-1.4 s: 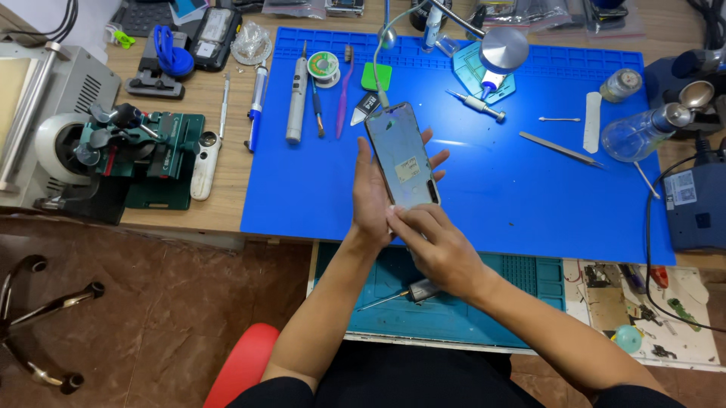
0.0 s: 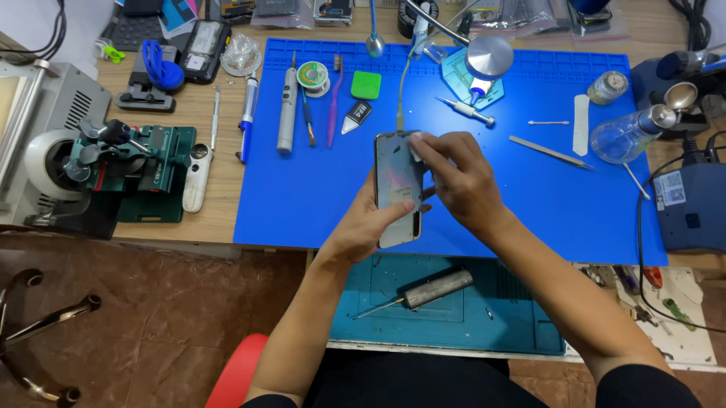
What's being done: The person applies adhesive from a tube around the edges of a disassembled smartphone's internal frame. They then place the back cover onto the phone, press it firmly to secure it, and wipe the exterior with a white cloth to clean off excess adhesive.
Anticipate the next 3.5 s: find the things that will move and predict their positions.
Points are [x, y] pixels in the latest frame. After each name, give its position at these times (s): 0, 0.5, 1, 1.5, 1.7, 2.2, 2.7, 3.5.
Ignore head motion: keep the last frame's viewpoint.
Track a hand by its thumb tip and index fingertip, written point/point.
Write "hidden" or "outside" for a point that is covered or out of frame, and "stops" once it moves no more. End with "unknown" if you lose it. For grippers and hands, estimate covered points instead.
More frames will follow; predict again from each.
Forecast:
silver smartphone: [398, 189] [396, 196] [375, 174] [384, 175] [391, 178] [373, 163] [380, 180] [385, 177]
white cloth: [415, 147] [417, 169] [411, 216] [414, 203] [415, 193] [413, 233] [466, 185] [469, 175]
left hand: [419, 199]/[413, 148] [400, 186]/[413, 165] [375, 164]/[381, 136] [387, 166]/[385, 135] [395, 171]/[394, 141] [374, 154]/[368, 124] [375, 167]/[385, 151] [361, 156]/[367, 137]
right hand: [431, 150]/[415, 140] [430, 166]/[411, 165] [423, 218]/[404, 213] [425, 205]/[406, 196] [432, 194]/[410, 186] [428, 228]/[403, 225] [476, 175]/[470, 155] [380, 234]/[392, 168]

